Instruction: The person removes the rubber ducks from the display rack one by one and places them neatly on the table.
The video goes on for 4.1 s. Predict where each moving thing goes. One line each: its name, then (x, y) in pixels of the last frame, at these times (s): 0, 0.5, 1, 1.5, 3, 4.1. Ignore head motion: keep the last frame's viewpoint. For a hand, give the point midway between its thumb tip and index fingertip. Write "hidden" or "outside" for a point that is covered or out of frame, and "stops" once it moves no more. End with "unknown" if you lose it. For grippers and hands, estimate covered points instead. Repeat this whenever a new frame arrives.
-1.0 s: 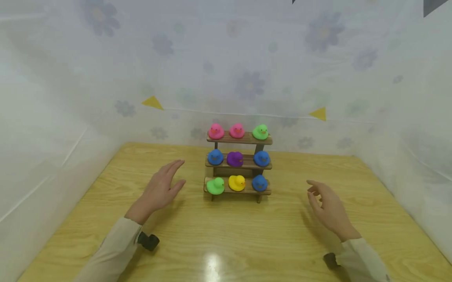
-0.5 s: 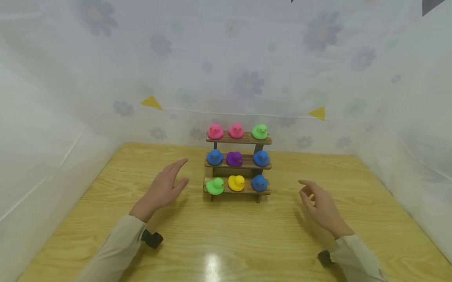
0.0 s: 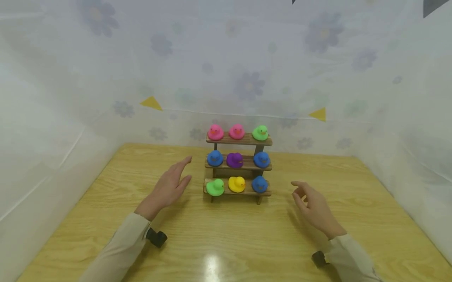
right hand: (296, 189) (289, 189) (284, 188) (280, 190) (269, 190) (265, 187)

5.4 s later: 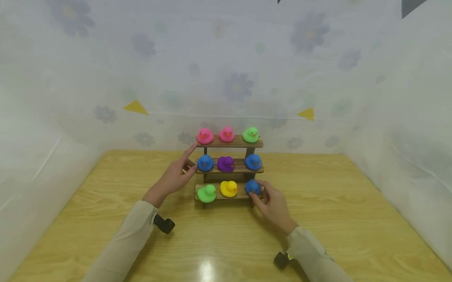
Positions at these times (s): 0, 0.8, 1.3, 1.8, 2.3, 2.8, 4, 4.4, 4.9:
blue rubber duck: (253, 188) (255, 187) (258, 187) (262, 185) (271, 183) (277, 181) stops
right hand: (256, 189) (258, 188) (261, 188) (265, 187) (273, 183) (278, 180) (280, 181) (282, 182) (287, 180)

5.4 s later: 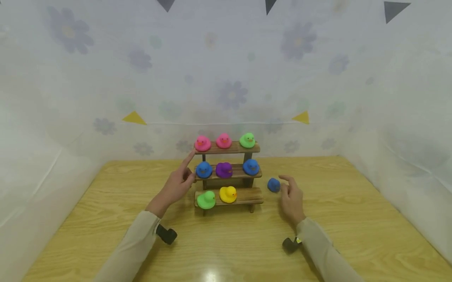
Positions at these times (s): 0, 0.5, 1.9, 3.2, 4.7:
right hand: (284, 180) (278, 180) (249, 192) (235, 190) (242, 191)

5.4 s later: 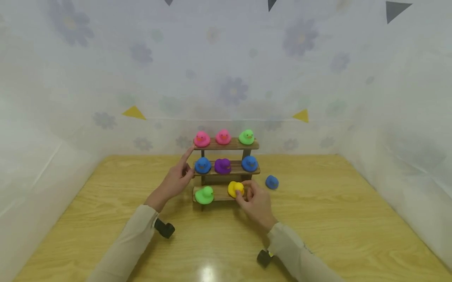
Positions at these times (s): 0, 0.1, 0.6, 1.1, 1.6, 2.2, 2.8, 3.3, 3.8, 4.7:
yellow rubber duck: (236, 190) (237, 190) (240, 190) (242, 190) (244, 190) (249, 189) (255, 189) (258, 189) (260, 188) (271, 178)
right hand: (242, 190) (243, 190) (246, 191) (249, 191) (251, 191) (256, 190) (262, 189) (265, 189) (269, 188) (279, 179)

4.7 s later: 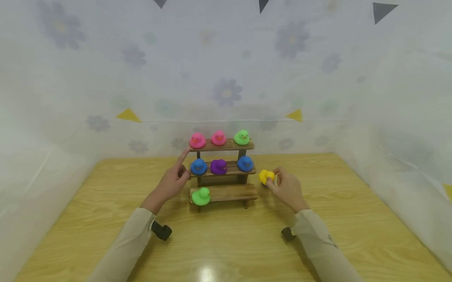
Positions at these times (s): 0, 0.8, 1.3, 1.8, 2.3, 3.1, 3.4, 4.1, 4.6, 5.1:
yellow rubber duck: (267, 177) (278, 173) (279, 174) (280, 178) stops
right hand: (275, 178) (285, 174) (287, 176) (286, 178) (287, 180) (288, 181) (283, 185) (272, 184) (264, 182) (259, 182)

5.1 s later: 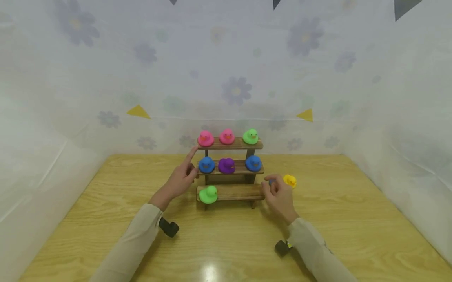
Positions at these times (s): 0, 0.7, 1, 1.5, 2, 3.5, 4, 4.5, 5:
right hand: (267, 182) (257, 185) (252, 186) (244, 186) (237, 188) (217, 190) (215, 193) (217, 192) (221, 192)

